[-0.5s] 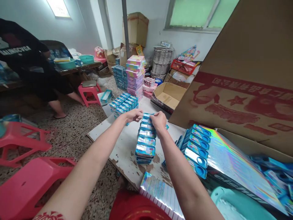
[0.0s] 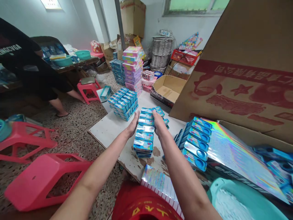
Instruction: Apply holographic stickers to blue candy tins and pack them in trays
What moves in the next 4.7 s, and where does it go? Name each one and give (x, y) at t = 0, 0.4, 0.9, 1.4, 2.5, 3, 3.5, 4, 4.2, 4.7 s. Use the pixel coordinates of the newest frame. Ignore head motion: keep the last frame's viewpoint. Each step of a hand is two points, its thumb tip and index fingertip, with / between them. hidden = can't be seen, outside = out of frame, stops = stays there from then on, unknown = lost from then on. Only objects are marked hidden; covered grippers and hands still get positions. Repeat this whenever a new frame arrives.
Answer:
tray of blue candy tins: (145, 129) (133, 138) (119, 142) (121, 141) stops
holographic sticker: hidden hidden hidden hidden hidden hidden (165, 177) (145, 148) stops
left hand: (139, 111)/(148, 112) (122, 129)/(133, 125) (118, 137)/(118, 135) (151, 175)/(154, 172) (162, 170)/(161, 173) (161, 169)/(161, 172) (167, 179)/(166, 182) (138, 149)/(139, 147) (139, 148)/(137, 147) (138, 158)/(132, 162)

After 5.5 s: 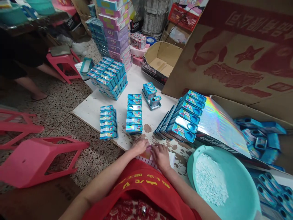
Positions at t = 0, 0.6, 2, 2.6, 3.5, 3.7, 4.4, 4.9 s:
holographic sticker: hidden hidden hidden hidden (147, 148) (138, 136) (130, 107) (133, 109)
left hand: (148, 143)/(148, 147) (151, 145)/(153, 145) (132, 144)/(133, 144) (144, 142)/(145, 145) (147, 150)/(147, 155) (137, 135)/(138, 136) (126, 108)/(127, 104) (130, 110)/(125, 112)
right hand: (153, 150)/(152, 145) (153, 149)/(153, 153) (147, 149)/(150, 149) (150, 150)/(147, 145) (150, 145)/(152, 146) (143, 132)/(143, 134) (136, 107)/(136, 108) (136, 106)/(141, 105)

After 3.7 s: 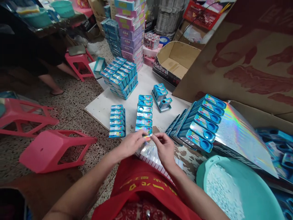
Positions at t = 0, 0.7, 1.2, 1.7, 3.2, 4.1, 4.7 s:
holographic sticker: (148, 138) (141, 108) (143, 110) (145, 109) (145, 109) hidden hidden
holographic sticker: hidden hidden hidden hidden (154, 149) (143, 109) (143, 108)
left hand: (147, 137)/(148, 139) (137, 108)/(138, 105) (140, 110)/(135, 113) (140, 140)/(140, 141) (154, 151)/(155, 152) (138, 111)/(138, 109) (139, 105)/(137, 106)
right hand: (154, 135)/(154, 136) (147, 108)/(146, 109) (146, 107)/(151, 106) (154, 147)/(157, 146) (156, 150)/(159, 152) (145, 111)/(145, 113) (146, 101)/(152, 100)

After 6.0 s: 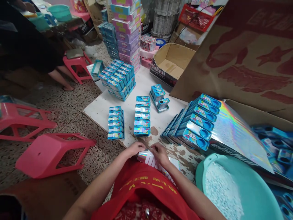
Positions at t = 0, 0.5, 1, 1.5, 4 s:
tray of blue candy tins: (142, 115) (142, 115) (142, 115) (142, 115) (109, 121)
holographic sticker sheet: (157, 162) (156, 159) (157, 159) (157, 159) (173, 158)
left hand: (144, 149)/(146, 150) (145, 143)/(146, 146) (146, 142)/(146, 145) (146, 142)/(147, 144) (104, 113)/(114, 113)
right hand: (151, 149)/(151, 148) (150, 149)/(148, 146) (149, 150)/(148, 145) (150, 153)/(148, 153) (111, 111)/(119, 108)

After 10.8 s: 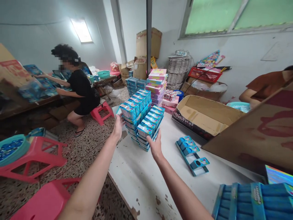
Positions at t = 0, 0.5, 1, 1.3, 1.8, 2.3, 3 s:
left hand: (115, 112)/(125, 110) (132, 121)/(124, 110) (138, 122)/(121, 108) (136, 112)/(119, 96) unknown
right hand: (147, 133)/(159, 126) (140, 133)/(156, 125) (141, 134)/(157, 127) (141, 134)/(156, 126) (141, 133)/(156, 127) (140, 133)/(156, 126) outside/(145, 202)

